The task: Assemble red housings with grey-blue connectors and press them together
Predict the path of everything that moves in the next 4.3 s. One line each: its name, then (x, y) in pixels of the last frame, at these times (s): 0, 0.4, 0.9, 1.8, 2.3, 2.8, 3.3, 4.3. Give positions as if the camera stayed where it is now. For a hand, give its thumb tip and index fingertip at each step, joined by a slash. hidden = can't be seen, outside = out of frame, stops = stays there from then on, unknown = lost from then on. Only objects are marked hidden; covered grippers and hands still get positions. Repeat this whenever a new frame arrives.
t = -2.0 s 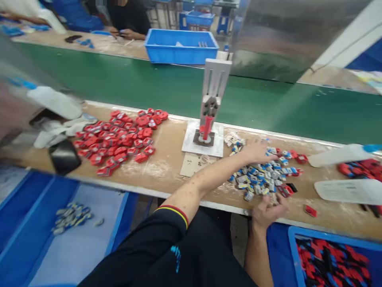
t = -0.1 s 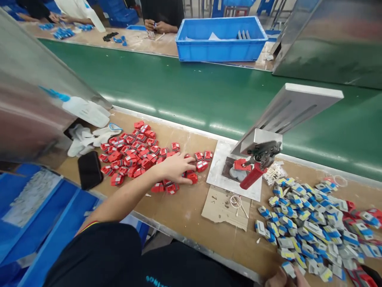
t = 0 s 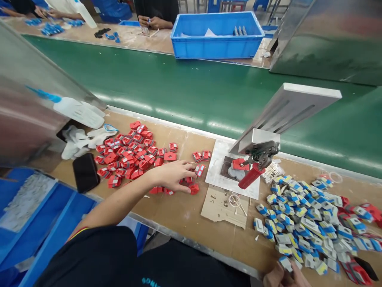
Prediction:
red housing: (193, 188) (193, 188) (193, 188) hidden hidden (203, 221) (208, 221) (222, 201)
grey-blue connector: (286, 264) (288, 271) (300, 278) (225, 195) (223, 195) hidden hidden (211, 204)
thin glue swab stick: (241, 206) (241, 206) (241, 206) (239, 204) (237, 194) (240, 199) (239, 196) (251, 204)
left hand: (190, 193)/(194, 182) (208, 163)/(208, 155) (210, 185)/(210, 177) (230, 202)/(222, 191) (229, 193)/(222, 186) (197, 214)/(193, 205) (203, 218)/(193, 197) (221, 179)/(222, 195)
right hand: (268, 259)/(293, 255) (276, 262)/(298, 269) (291, 276)/(306, 273) (240, 208)/(237, 208) (240, 200)/(239, 203) (241, 202)/(240, 205) (241, 201)/(240, 204) (259, 210)/(263, 214)

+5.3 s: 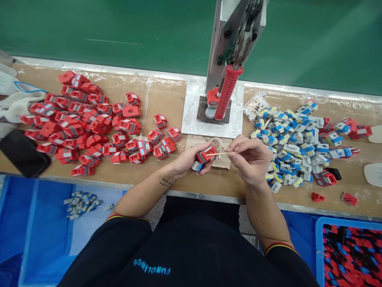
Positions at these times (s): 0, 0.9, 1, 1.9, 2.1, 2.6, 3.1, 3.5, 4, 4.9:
red housing: (207, 154) (205, 154) (204, 152) (206, 154) (206, 154) (205, 154) (205, 154) (204, 153) (195, 146) (204, 153)
grey-blue connector: (198, 166) (196, 166) (194, 163) hidden hidden hidden hidden hidden (188, 155) hidden
thin glue swab stick: (221, 153) (226, 149) (235, 148) (218, 155) (217, 155) (216, 154) (218, 151) (227, 147) (220, 142) (212, 148)
left hand: (216, 139)/(212, 162) (215, 141)/(210, 161) (212, 137)/(211, 157) (214, 141)/(209, 155) (215, 141)/(209, 154) (213, 141)/(207, 153) (214, 141)/(207, 153) (213, 139)/(206, 153) (200, 123)/(204, 148) (198, 118)/(218, 151)
right hand: (228, 153)/(233, 154) (235, 149)/(241, 151) (245, 148)/(250, 151) (227, 152)/(234, 152) (226, 153)/(231, 152) (223, 151)/(229, 151) (226, 148)/(231, 150) (236, 145)/(241, 147) (223, 142)/(221, 145) (223, 150)/(227, 152)

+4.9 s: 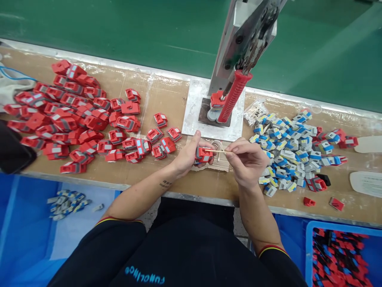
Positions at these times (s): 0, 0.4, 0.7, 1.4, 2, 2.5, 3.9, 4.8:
red housing: (205, 155) (205, 155) (204, 153) (203, 152) (189, 141) (196, 146) (202, 152) (207, 151)
grey-blue connector: hidden hidden hidden hidden (190, 154) (196, 161) (239, 153) (229, 155)
thin glue swab stick: (215, 151) (214, 150) (214, 150) (226, 149) (215, 154) hidden hidden hidden
left hand: (201, 120)/(219, 153) (202, 121)/(214, 154) (202, 122)/(213, 153) (203, 125)/(211, 152) (171, 111)/(198, 137) (175, 116)/(202, 143) (197, 144)/(213, 141) (199, 145)/(208, 137)
right hand: (226, 153)/(230, 156) (222, 151)/(226, 155) (223, 151)/(227, 155) (237, 150)/(242, 152) (215, 161)/(218, 158) (196, 162)/(198, 167) (246, 162)/(246, 148) (220, 169)/(230, 152)

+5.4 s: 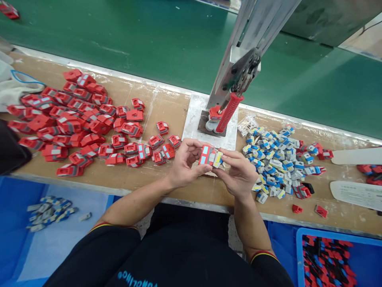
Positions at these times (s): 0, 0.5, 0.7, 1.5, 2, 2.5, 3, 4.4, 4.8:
red housing: (207, 156) (208, 160) (209, 158) (201, 129) (201, 128) (205, 119) (198, 107) (217, 113) (218, 114)
grey-blue connector: (217, 159) (218, 164) (217, 164) hidden hidden (205, 129) hidden hidden hidden
red-handled press lever: (229, 113) (229, 113) (229, 113) (233, 123) hidden hidden hidden (255, 118) (236, 125)
assembled red housing with connector: (215, 112) (215, 112) (215, 112) (215, 112) (215, 112) (232, 117) (255, 90) hidden (329, 114)
left hand: (212, 168)/(200, 147) (210, 176)/(204, 157) (210, 178)/(209, 154) (201, 140)/(211, 127) (199, 141)/(204, 131) (204, 134)/(211, 119) (207, 119)/(203, 105) (216, 122)/(221, 106) (215, 122)/(221, 107)
right hand: (211, 168)/(220, 157) (213, 173)/(220, 165) (210, 170)/(218, 164) (249, 161)/(229, 147) (350, 68)/outside (229, 119)/(228, 112) (249, 99)/(250, 88) (239, 119)/(234, 107) (242, 134)/(231, 129)

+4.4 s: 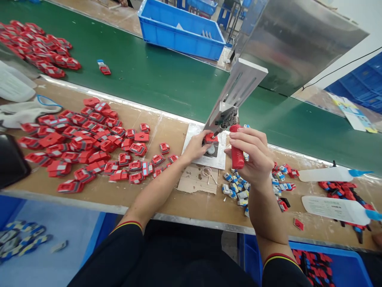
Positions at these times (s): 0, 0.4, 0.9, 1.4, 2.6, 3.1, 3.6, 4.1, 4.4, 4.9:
thin glue swab stick: hidden hidden hidden hidden (209, 172) (205, 173) (212, 168) (221, 170) (214, 171) (217, 168)
red-handled press lever: (237, 147) (225, 149) (224, 148) (220, 142) stops
red housing: (174, 159) (174, 159) (174, 159) (174, 159) (170, 166) (169, 167) (192, 147) (201, 165) (205, 171) (204, 170)
left hand: (209, 145)/(213, 133) (209, 145)/(214, 134) (209, 146)/(214, 134) (212, 146)/(215, 136) (169, 170)/(174, 165) (169, 173)/(173, 165) (192, 152)/(194, 138) (205, 173)/(203, 161) (207, 179)/(209, 167) (206, 178)/(208, 166)
right hand: (227, 147)/(224, 141) (230, 156)/(222, 153) (218, 157)/(227, 156) (209, 150)/(219, 155) (211, 176)/(209, 178) (207, 173)/(203, 176) (216, 167)/(216, 169) (231, 169)/(235, 171) (224, 169)/(226, 172) (226, 168)/(230, 170)

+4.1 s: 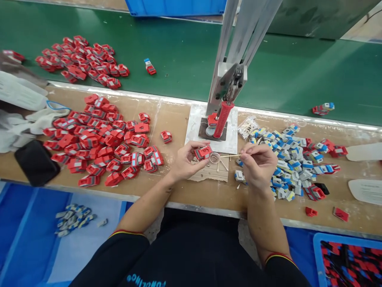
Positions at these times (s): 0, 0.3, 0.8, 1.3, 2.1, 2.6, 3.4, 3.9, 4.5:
thin glue swab stick: (230, 155) (220, 157) (224, 153) (223, 156) (220, 152) (223, 164) (223, 164) (223, 164) hidden
red housing: (204, 152) (209, 158) (208, 157) (204, 152) (204, 153) (199, 146) (204, 153) (202, 155) (201, 156)
grey-blue connector: hidden hidden hidden hidden hidden hidden (242, 160) (228, 165) (209, 162)
left hand: (210, 160)/(206, 147) (213, 167)/(214, 153) (211, 166)/(213, 152) (206, 159)/(210, 150) (207, 161)/(212, 151) (201, 152)/(202, 142) (210, 160)/(210, 147) (210, 163)/(209, 145) (206, 162)/(210, 147)
right hand: (240, 154)/(246, 156) (230, 155)/(234, 158) (234, 153)/(239, 156) (227, 153)/(232, 157) (224, 153)/(230, 155) (239, 148)/(240, 145) (245, 168)/(250, 160) (226, 172)/(236, 164) (212, 163)/(207, 165)

